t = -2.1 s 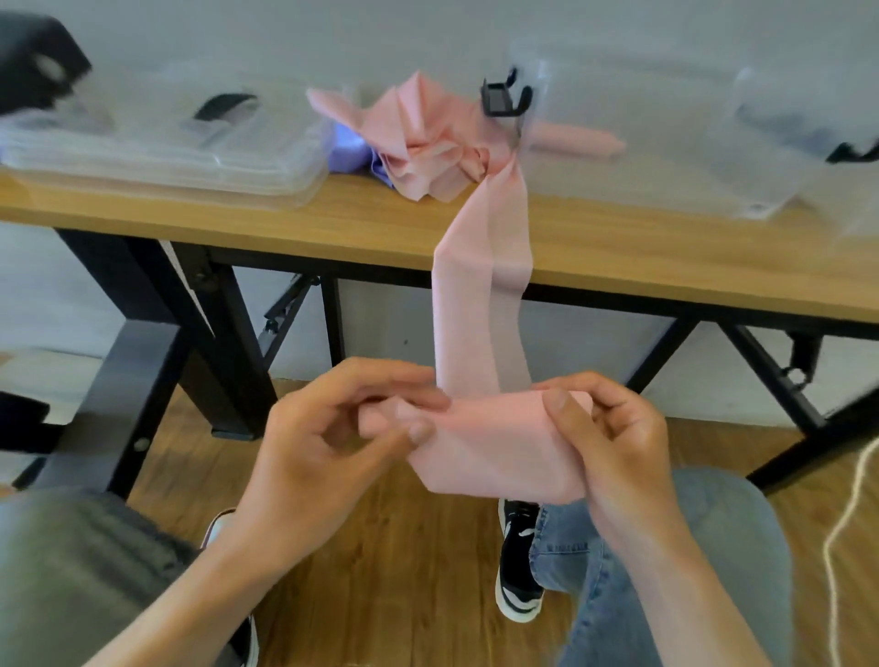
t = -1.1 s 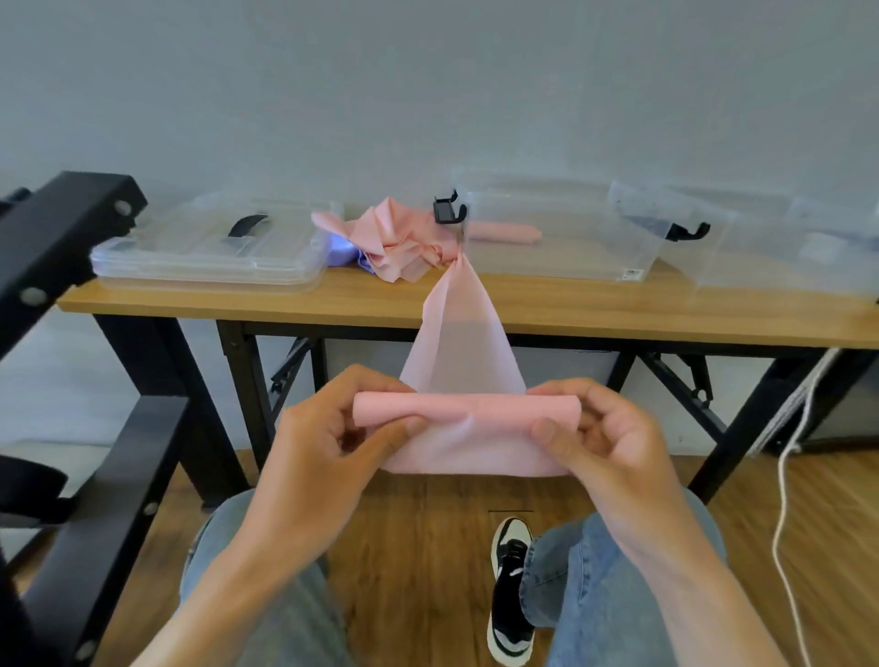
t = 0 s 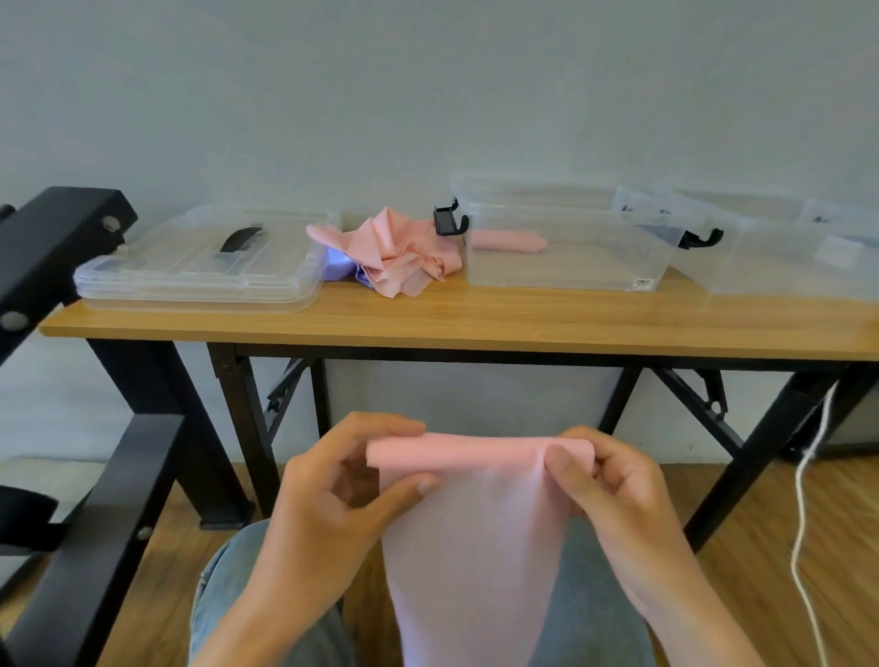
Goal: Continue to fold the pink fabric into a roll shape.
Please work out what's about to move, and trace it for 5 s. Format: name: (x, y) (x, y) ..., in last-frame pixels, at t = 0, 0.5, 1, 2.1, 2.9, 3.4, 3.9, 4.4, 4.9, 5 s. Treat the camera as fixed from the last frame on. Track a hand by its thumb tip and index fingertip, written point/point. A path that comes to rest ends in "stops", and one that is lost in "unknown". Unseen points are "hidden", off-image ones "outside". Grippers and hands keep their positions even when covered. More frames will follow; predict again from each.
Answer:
pink fabric strip: (478, 474) (459, 470) (450, 462) (446, 434) (438, 444) (436, 441) (445, 445) (443, 444) stops
left hand: (430, 482)/(427, 423) (415, 466)/(408, 426) (408, 456)/(394, 409) (407, 415)/(400, 413) (390, 428)/(382, 425) (391, 443)/(387, 428) (396, 453)/(393, 425) (399, 452)/(381, 406) (385, 445)/(387, 429) (381, 439)/(383, 432)
right hand: (546, 454)/(527, 466) (513, 453)/(505, 455) (494, 439)/(496, 452) (492, 406)/(480, 405) (481, 424)/(483, 415) (476, 417)/(476, 410) (481, 411)/(480, 407) (478, 425)/(488, 440) (488, 410)/(481, 399) (470, 429)/(475, 407)

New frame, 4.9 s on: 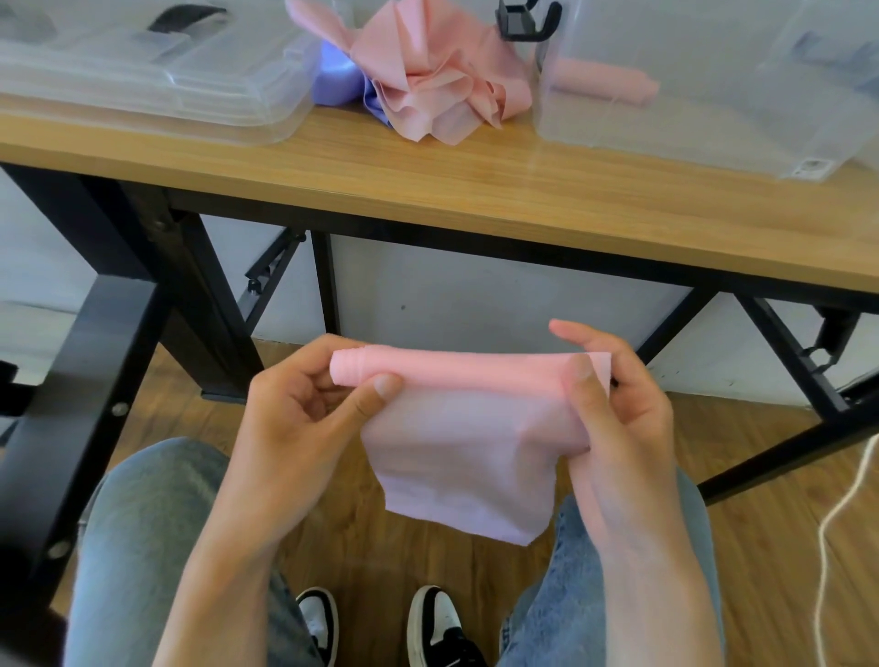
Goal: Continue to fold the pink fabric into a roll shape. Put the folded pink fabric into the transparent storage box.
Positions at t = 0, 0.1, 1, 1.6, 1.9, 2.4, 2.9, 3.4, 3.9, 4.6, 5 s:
pink fabric strip: (470, 395) (467, 393) (469, 398) (465, 405) (466, 403) (466, 404) (462, 408) (477, 415) (473, 427) (543, 372) (588, 247)
left hand: (386, 382)/(391, 355) (380, 372)/(385, 357) (411, 393)/(401, 356) (412, 383)/(397, 364) (417, 384)/(407, 375) (418, 394)/(407, 384) (423, 393)/(405, 364) (427, 420)/(419, 364) (434, 436)/(424, 387) (513, 380)/(517, 352) (537, 270)/(515, 265)
right hand: (569, 356)/(552, 330) (534, 387)/(541, 343) (549, 374)/(550, 367) (528, 393)/(529, 360) (525, 404)/(533, 361) (530, 399)/(550, 362) (521, 407)/(532, 363) (536, 408)/(547, 413) (534, 391)/(536, 419) (537, 396)/(537, 359) (575, 274)/(568, 252)

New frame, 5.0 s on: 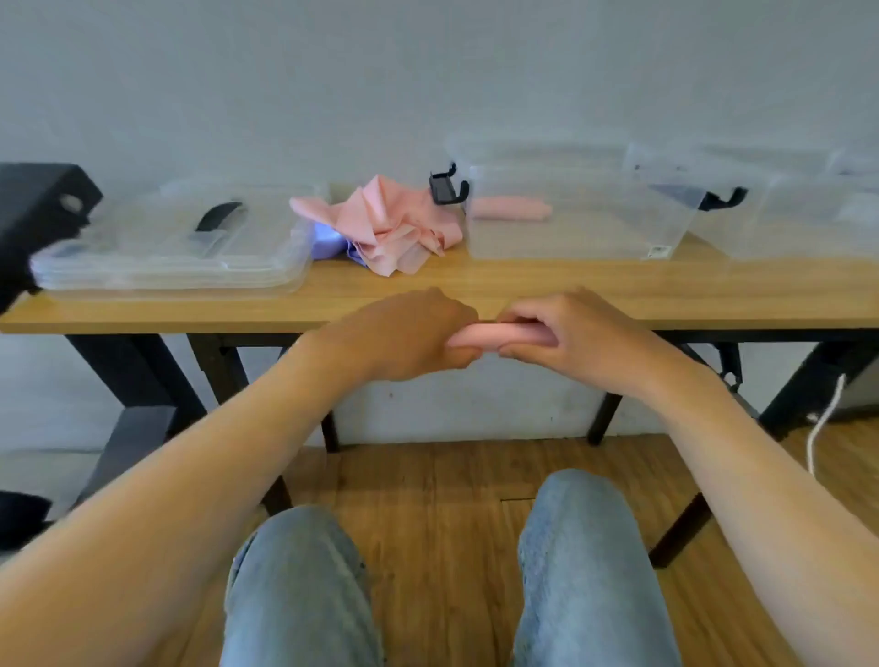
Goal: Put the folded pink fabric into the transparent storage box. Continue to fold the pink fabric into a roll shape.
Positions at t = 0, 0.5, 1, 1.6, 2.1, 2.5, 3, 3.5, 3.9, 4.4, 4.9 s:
pink fabric strip: (497, 336) (532, 153) (537, 157) (513, 208) (505, 215) (507, 206) (514, 213) stops
left hand: (475, 352)/(460, 351) (507, 157)/(490, 156) (516, 159)/(509, 154) (498, 214)/(490, 202) (486, 223)/(480, 221) (497, 215)/(495, 197) (468, 113)/(469, 112) (394, 189)/(389, 182) (399, 256)/(395, 247) (388, 236)/(386, 236) (380, 188)/(380, 201)
right hand: (497, 351)/(492, 338) (546, 157)/(548, 158) (557, 160)/(563, 155) (521, 214)/(533, 206) (518, 234)/(531, 225) (512, 217)/(530, 211) (488, 109)/(502, 109) (416, 176)/(413, 181) (405, 252)/(403, 239) (410, 251)/(409, 251) (383, 243)/(389, 216)

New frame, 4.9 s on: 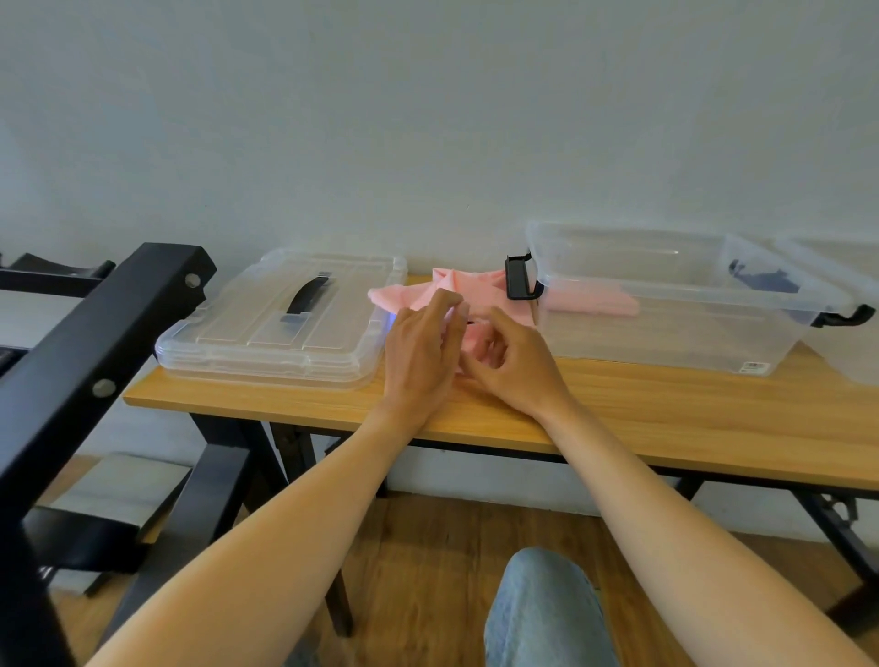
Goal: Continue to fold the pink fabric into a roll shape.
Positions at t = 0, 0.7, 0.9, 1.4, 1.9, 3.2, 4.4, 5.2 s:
pink fabric strip: (474, 331) (460, 370) (452, 387) (500, 442) (501, 475) (466, 590) (448, 585) (447, 630)
left hand: (457, 304)/(456, 311) (415, 298)/(433, 308) (415, 323)/(395, 309) (457, 446)/(457, 420) (468, 548)/(476, 516) outside (411, 666)/(404, 660) (383, 651)/(380, 654)
right hand: (454, 349)/(462, 320) (446, 381)/(459, 378) (443, 425)/(469, 387) (548, 456)/(532, 420) (568, 528)/(581, 476) outside outside/(446, 660) (532, 661)/outside

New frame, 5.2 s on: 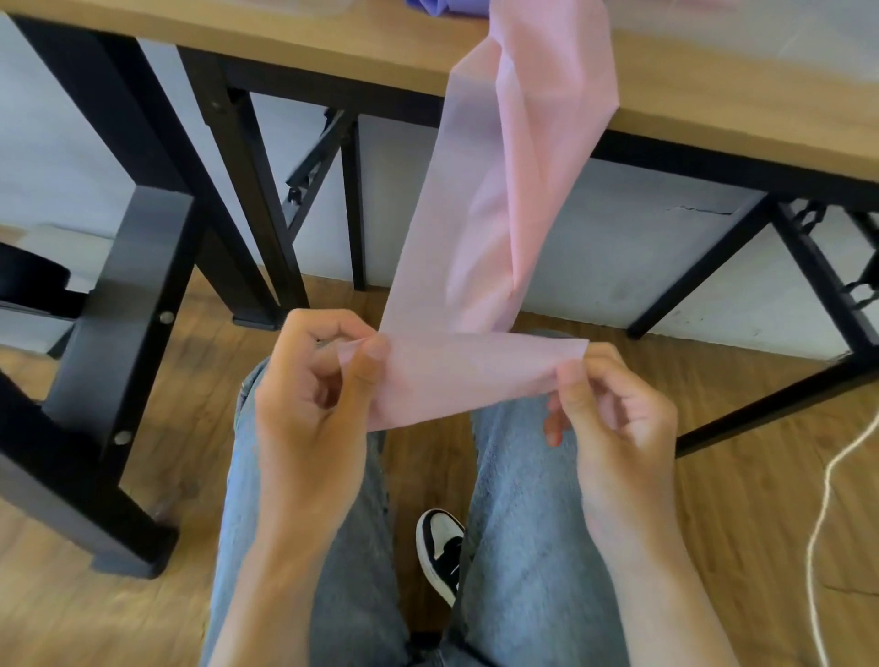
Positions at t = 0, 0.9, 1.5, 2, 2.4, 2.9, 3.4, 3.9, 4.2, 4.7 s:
pink fabric strip: (460, 309) (467, 360) (474, 361) (475, 366) (478, 366) (476, 372) (476, 372) (471, 364) stops
left hand: (373, 326)/(369, 327) (366, 454)/(405, 448) (373, 430)/(380, 400) (354, 428)/(362, 390) (324, 442)/(353, 411) (350, 429)/(343, 389) (366, 438)/(363, 407) (372, 424)/(377, 401) (372, 415)/(367, 380) (372, 436)/(369, 378)
right hand: (561, 354)/(538, 375) (581, 447)/(556, 439) (580, 438)/(582, 411) (594, 416)/(603, 399) (601, 435)/(590, 396) (589, 432)/(598, 411) (597, 428)/(602, 412) (589, 413)/(590, 403) (593, 408)/(601, 408) (577, 434)/(577, 394)

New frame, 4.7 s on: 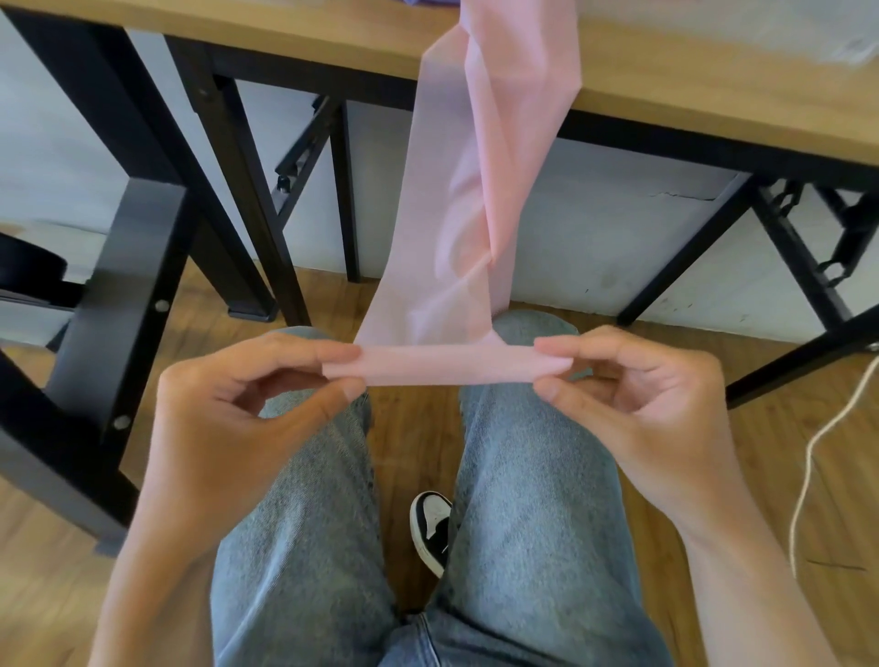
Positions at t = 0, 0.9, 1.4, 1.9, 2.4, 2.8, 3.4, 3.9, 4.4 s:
pink fabric strip: (442, 323) (442, 334) (437, 321) (438, 323) (428, 316) (433, 322) (428, 317) (425, 322) (441, 323)
left hand: (351, 394)/(347, 338) (343, 400)/(351, 360) (346, 379)/(351, 347) (340, 370)/(343, 332) (370, 363)/(369, 338) (425, 369)/(433, 355) (357, 351)/(361, 327) (316, 349)/(316, 331) (345, 380)/(341, 360)
right hand: (540, 389)/(539, 350) (547, 402)/(546, 370) (550, 361)/(549, 354) (539, 379)/(556, 348) (500, 379)/(503, 327) (424, 380)/(437, 375) (477, 372)/(471, 355) (522, 382)/(529, 369) (543, 353)/(545, 338)

